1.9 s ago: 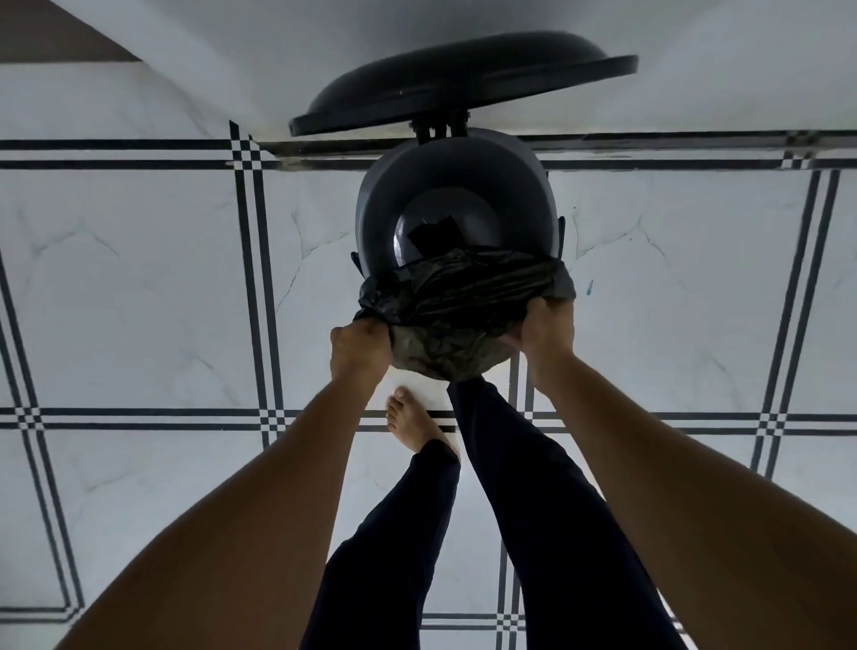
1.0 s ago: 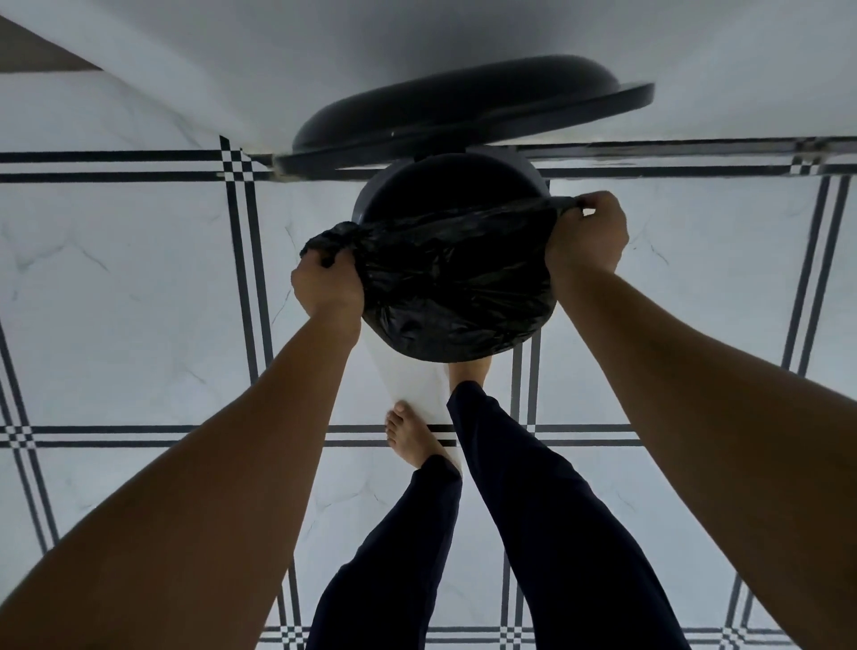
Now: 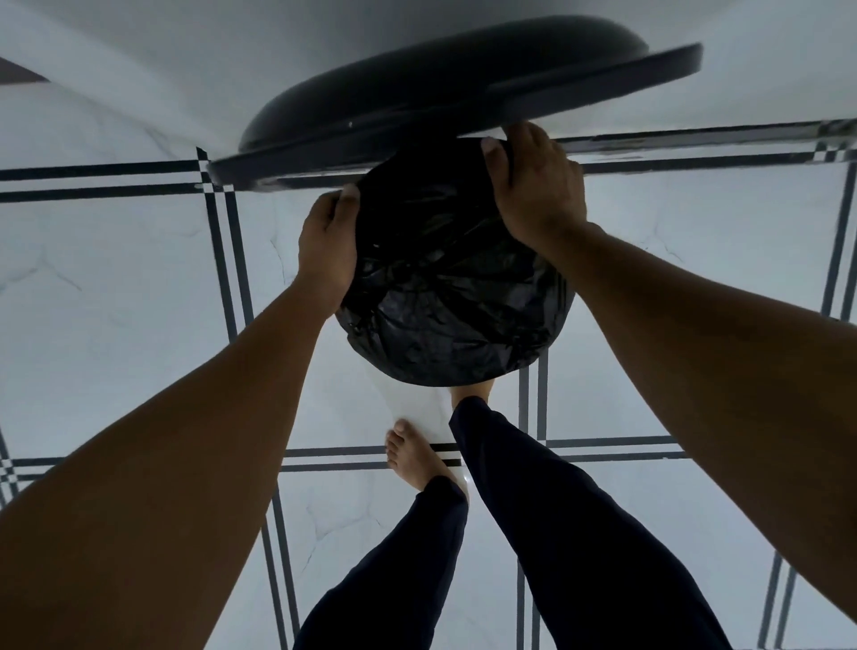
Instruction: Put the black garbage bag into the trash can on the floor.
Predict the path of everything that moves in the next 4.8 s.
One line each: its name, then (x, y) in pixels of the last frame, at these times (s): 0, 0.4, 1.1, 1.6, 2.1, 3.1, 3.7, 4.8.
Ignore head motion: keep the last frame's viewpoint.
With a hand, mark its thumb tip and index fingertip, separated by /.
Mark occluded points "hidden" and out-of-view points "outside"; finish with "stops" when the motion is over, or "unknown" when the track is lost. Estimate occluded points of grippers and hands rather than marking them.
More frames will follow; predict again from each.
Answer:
black garbage bag: (453, 265) (437, 263) (437, 264) (439, 254) (439, 249) (432, 255) (430, 256) (446, 269)
left hand: (353, 190)/(366, 198) (308, 228)/(321, 234) (352, 250)/(319, 214) (466, 315)/(420, 262) (445, 273)/(442, 269) (478, 296)/(459, 268) (473, 297)/(446, 256) (416, 332)/(427, 325)
right hand: (493, 138)/(507, 128) (522, 178)/(539, 148) (489, 217)/(504, 166) (478, 245)/(498, 176) (489, 226)/(502, 170) (492, 225)/(503, 170) (491, 227)/(504, 173) (543, 228)/(533, 204)

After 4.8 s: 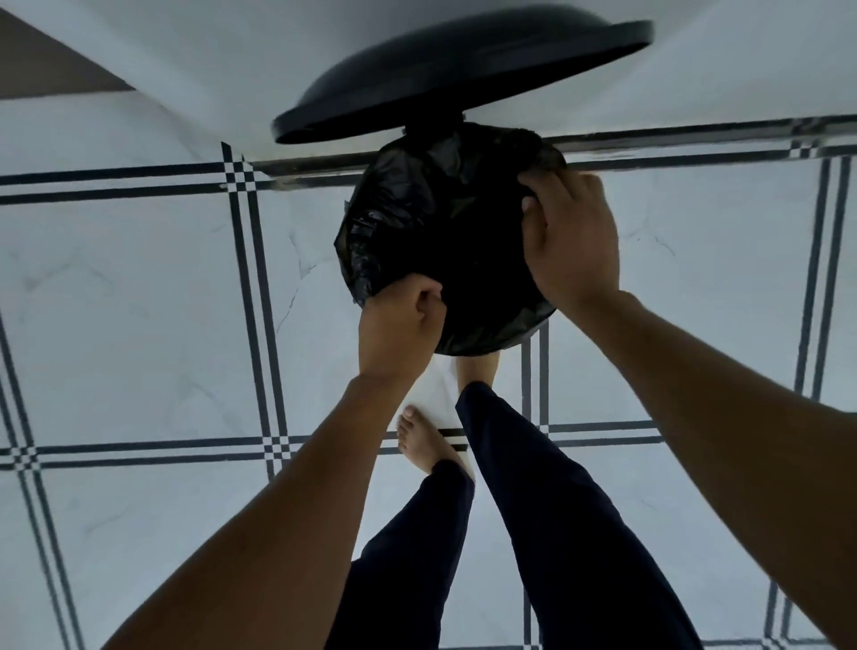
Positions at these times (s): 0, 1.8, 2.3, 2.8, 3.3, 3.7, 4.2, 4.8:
left hand: (429, 296)/(438, 291) (403, 344)/(405, 347) (363, 306)/(385, 299) (368, 263)/(374, 247) (374, 280)/(369, 265) (334, 283)/(341, 269) (357, 216)/(355, 208) (400, 217)/(374, 177)
right hand: (539, 198)/(530, 180) (544, 310)/(538, 303) (582, 284)/(551, 276) (580, 214)/(565, 230) (597, 213)/(584, 224) (599, 187)/(586, 190) (530, 141)/(533, 164) (523, 134)/(522, 148)

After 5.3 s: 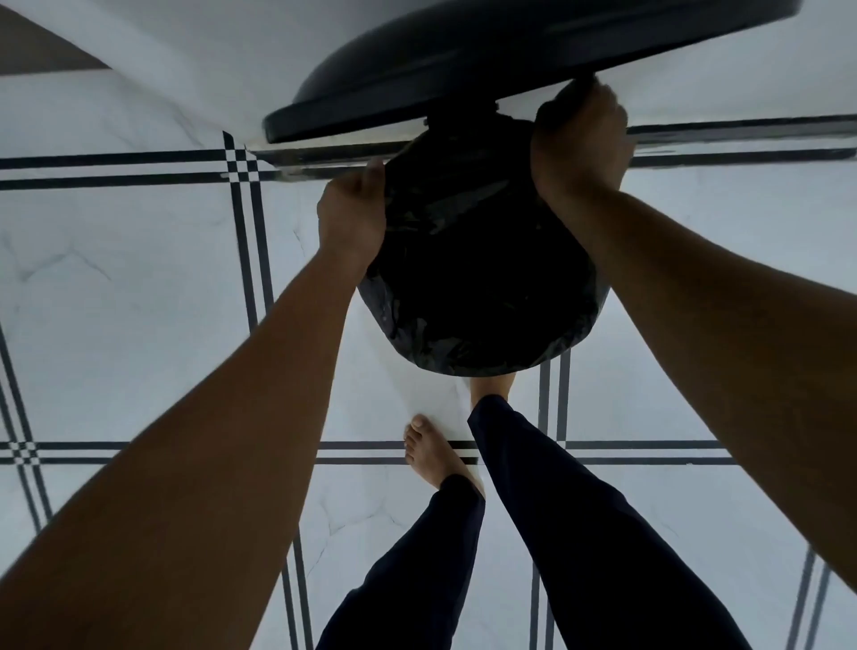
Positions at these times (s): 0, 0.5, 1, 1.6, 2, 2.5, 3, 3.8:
black garbage bag: (479, 247) (484, 248) (483, 245) (478, 248) (484, 247) (485, 249) (505, 310) hidden
round black trash can lid: (525, 54) (525, 54) (525, 54) (525, 54) (525, 54) (525, 54) (525, 54) (491, 256)
left hand: (373, 158)/(385, 202) (350, 213)/(353, 246) (373, 188)/(367, 198) (370, 148)/(385, 194) (342, 287)/(361, 293) (353, 303)/(377, 304) (398, 183)/(420, 187) (464, 266)/(445, 220)
right hand: (568, 102)/(564, 104) (556, 105)/(557, 156) (550, 104)/(548, 144) (549, 101)/(555, 127) (625, 251)/(628, 246) (614, 266)/(619, 262) (552, 156)/(541, 80) (507, 256)/(518, 211)

